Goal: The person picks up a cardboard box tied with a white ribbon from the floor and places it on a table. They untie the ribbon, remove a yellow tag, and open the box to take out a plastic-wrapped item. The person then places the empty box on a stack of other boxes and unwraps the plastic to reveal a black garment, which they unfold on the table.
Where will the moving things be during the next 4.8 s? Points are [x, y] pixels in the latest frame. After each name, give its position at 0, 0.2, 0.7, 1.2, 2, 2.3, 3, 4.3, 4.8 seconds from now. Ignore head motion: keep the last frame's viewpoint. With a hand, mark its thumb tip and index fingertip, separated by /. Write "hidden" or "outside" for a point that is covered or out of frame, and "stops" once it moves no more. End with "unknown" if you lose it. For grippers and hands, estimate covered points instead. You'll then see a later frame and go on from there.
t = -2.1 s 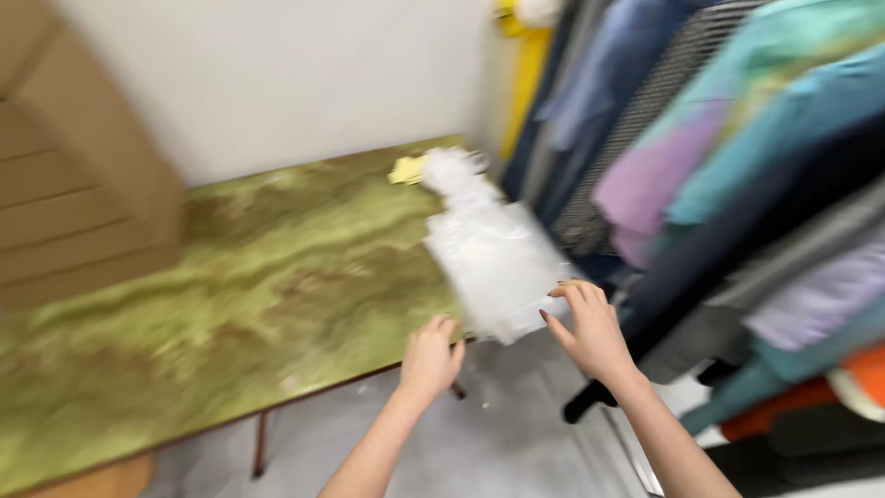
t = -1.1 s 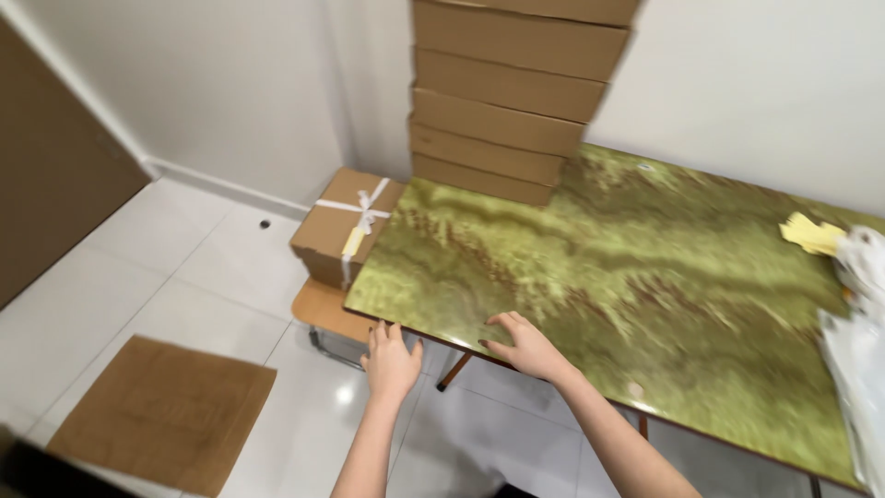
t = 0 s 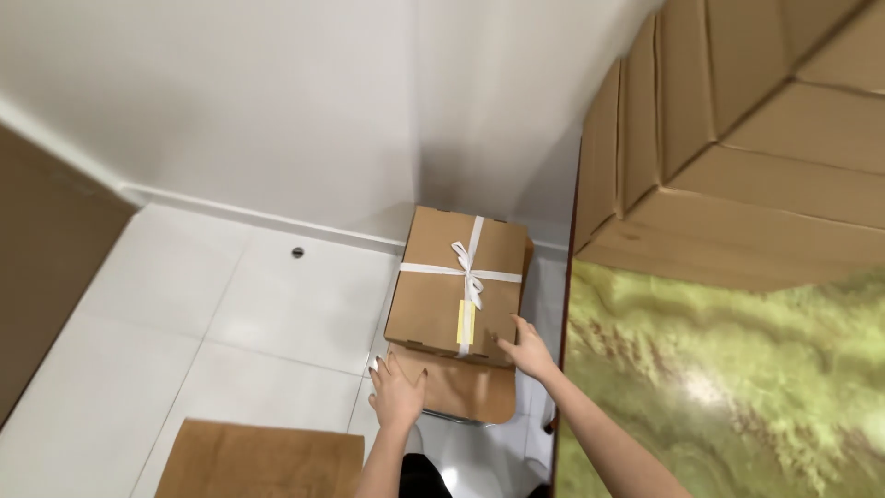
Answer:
brown cardboard box: [459, 285] [459, 285] [452, 281] [440, 287] [404, 333] [477, 430] outside outside outside
white ribbon: [467, 273] [467, 273] [463, 277] [452, 283] [417, 296] [490, 366] outside outside outside
yellow paper tag: [466, 322] [466, 322] [462, 331] [453, 335] [432, 395] outside outside outside outside
left hand: [423, 372]/[390, 356] [403, 336]/[374, 323] [412, 298]/[389, 299] [397, 296]/[383, 302] [295, 392]/[300, 371] outside/[306, 457] outside outside outside
right hand: [497, 338]/[513, 315] [491, 323]/[523, 313] [471, 287]/[503, 302] [473, 301]/[485, 311] [480, 390]/[500, 345] outside/[667, 457] outside outside outside

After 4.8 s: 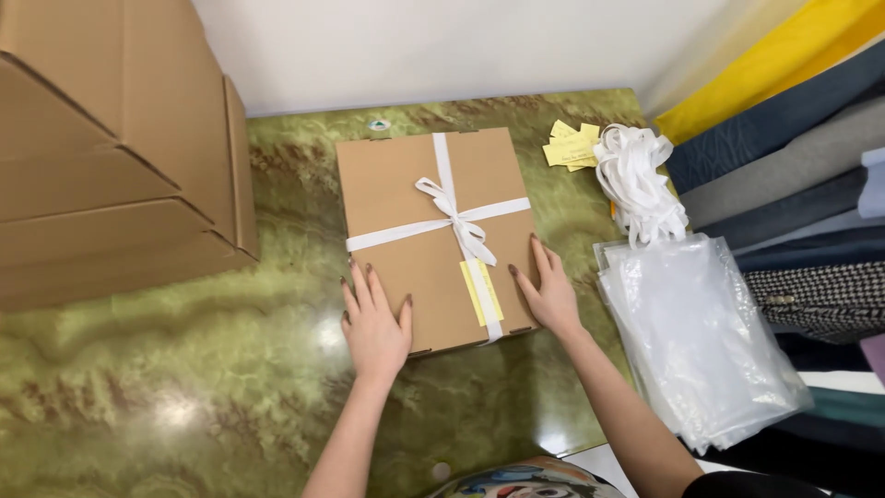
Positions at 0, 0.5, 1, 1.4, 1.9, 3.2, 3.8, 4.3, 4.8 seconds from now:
brown cardboard box: [437, 238] [449, 245] [449, 243] [450, 241] [451, 240] [461, 228] [461, 225] [458, 233] [454, 237]
yellow paper tag: [481, 292] [481, 292] [490, 288] [491, 287] [492, 286] [598, 182] [581, 143] stops
left hand: [410, 300]/[369, 269] [465, 294]/[445, 268] [491, 302]/[475, 271] [495, 304]/[478, 274] [495, 301]/[478, 273] [483, 239]/[458, 208] [483, 239]/[456, 208] [478, 244]/[455, 218] [472, 249]/[452, 224]
right hand: [512, 269]/[533, 236] [499, 284]/[503, 278] [490, 277]/[491, 260] [487, 273]/[488, 264] [499, 286]/[504, 280] [604, 183]/[604, 184] [580, 159]/[588, 156] [497, 233]/[498, 222] [492, 255]/[495, 255]

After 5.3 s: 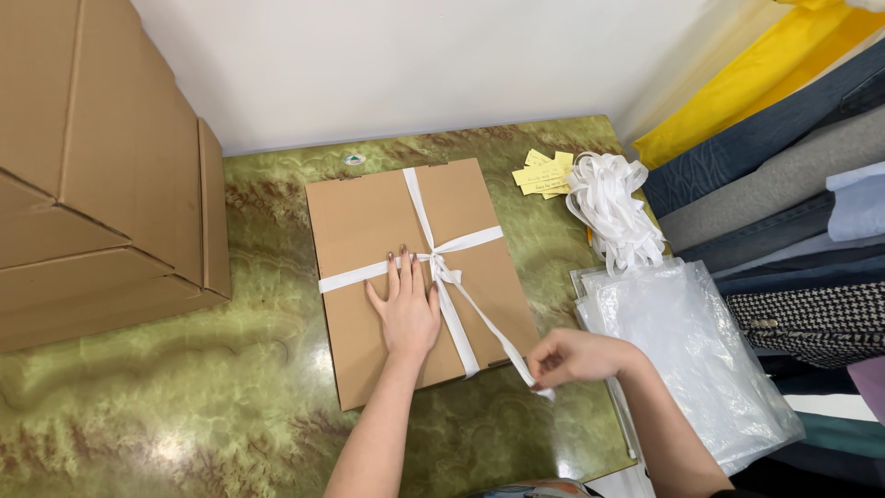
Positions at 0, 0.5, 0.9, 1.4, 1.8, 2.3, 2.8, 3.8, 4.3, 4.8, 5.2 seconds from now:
brown cardboard box: [420, 275] [419, 275] [420, 276] [419, 276] [422, 274] [420, 271] [424, 280] [417, 380] stops
white ribbon: [438, 263] [436, 263] [436, 258] [434, 256] [437, 254] [438, 258] [439, 257] [439, 257] [419, 354] stops
left hand: [434, 286]/[416, 259] [434, 287]/[416, 260] [435, 286]/[417, 258] [436, 285]/[416, 258] [438, 281]/[418, 257] [400, 271]/[383, 248] [342, 199]/[315, 174] [328, 455]/outside [407, 368]/[409, 360] stops
right hand: [537, 391]/[538, 391] [535, 384]/[529, 386] [445, 269]/[454, 269] [484, 213]/[476, 211] [463, 243]/[469, 227] [445, 276]/[451, 277] [511, 331]/[562, 302] [463, 267]/[470, 237] [435, 366]/[437, 358] [437, 371]/[436, 361] [434, 359]/[437, 357]

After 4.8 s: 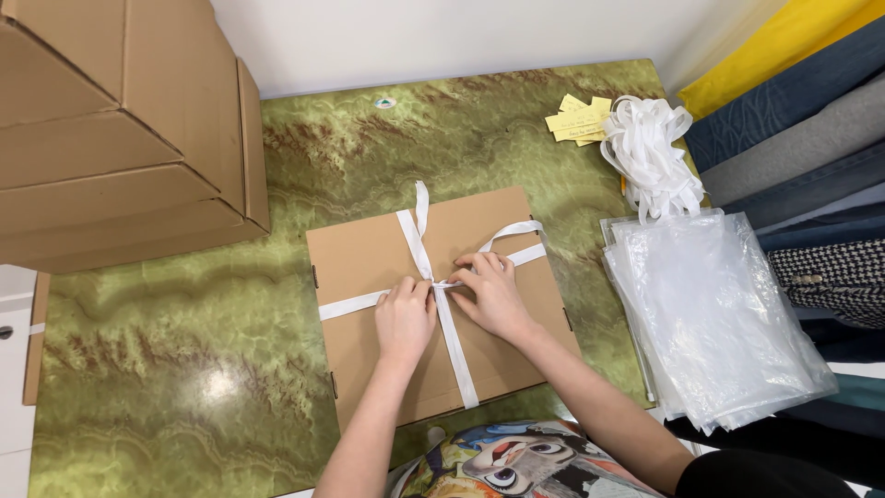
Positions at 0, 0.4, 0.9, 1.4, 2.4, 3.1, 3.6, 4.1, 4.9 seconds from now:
left hand: [428, 297]/[429, 288] [429, 300]/[430, 283] [433, 294]/[434, 282] [436, 295]/[430, 288] [435, 280]/[433, 287] [429, 278]/[429, 290] [431, 287]/[430, 283] [430, 297]/[426, 287] [432, 298]/[427, 289]
right hand: [456, 297]/[454, 288] [453, 286]/[456, 285] [451, 276]/[453, 277] [445, 271]/[447, 272] [456, 289]/[450, 284] [446, 293]/[442, 287] [457, 300]/[456, 302] [457, 302]/[452, 289] [450, 302]/[448, 298]

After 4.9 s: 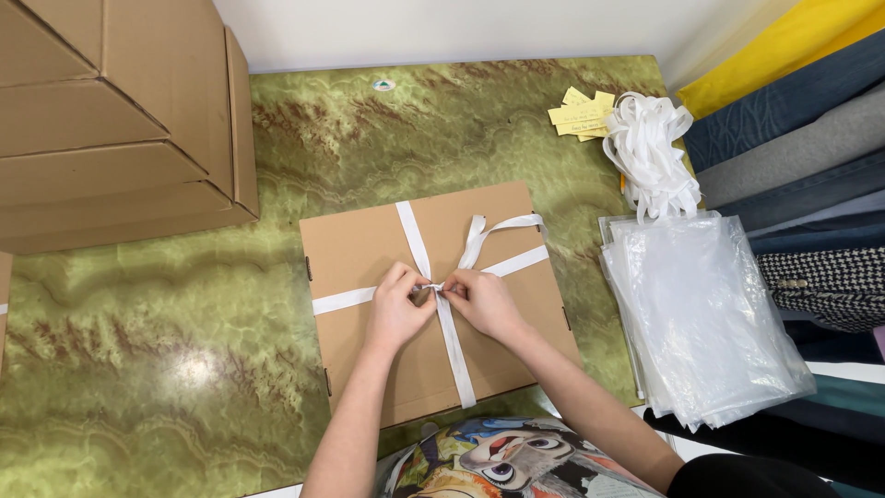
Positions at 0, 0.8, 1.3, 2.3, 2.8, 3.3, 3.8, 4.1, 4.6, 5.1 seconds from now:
right hand: [450, 299]/[448, 295] [450, 287]/[443, 278] [447, 293]/[445, 286] [446, 280]/[441, 275] [441, 284]/[438, 281] [441, 287]/[438, 285] [439, 288]/[438, 286] [440, 291]/[442, 290] [441, 290]/[442, 289] [459, 284]/[458, 280]

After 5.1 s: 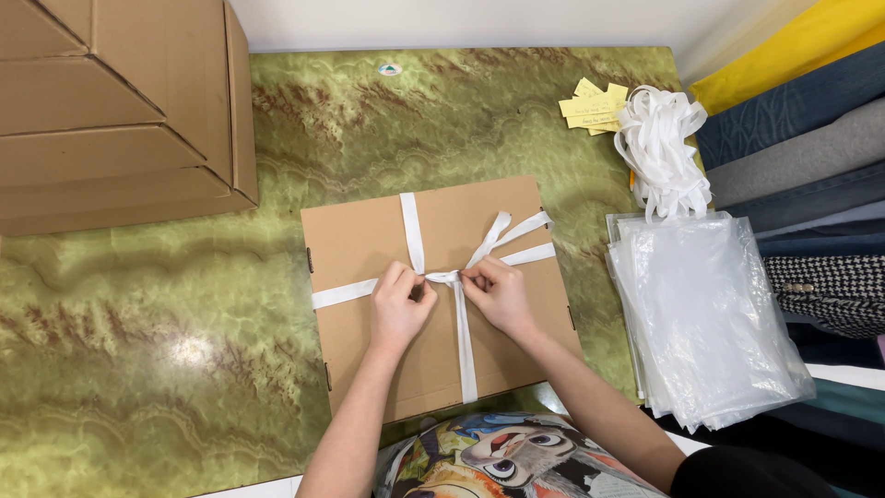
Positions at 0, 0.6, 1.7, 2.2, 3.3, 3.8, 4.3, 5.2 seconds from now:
white ribbon: [442, 278] [449, 281] [463, 273] [454, 275] [438, 283] [436, 281] [448, 274] [452, 273]
left hand: [422, 285]/[420, 286] [432, 292]/[420, 264] [455, 278]/[455, 278] [442, 281]/[438, 288] [383, 265]/[378, 323] [404, 261]/[381, 270] [422, 261]/[423, 268] [393, 213]/[386, 204]
right hand: [465, 280]/[464, 276] [473, 284]/[472, 267] [477, 273]/[481, 270] [465, 283]/[460, 265] [495, 190]/[503, 179] [454, 258]/[458, 254] [476, 297]/[480, 291] [478, 295]/[466, 283]

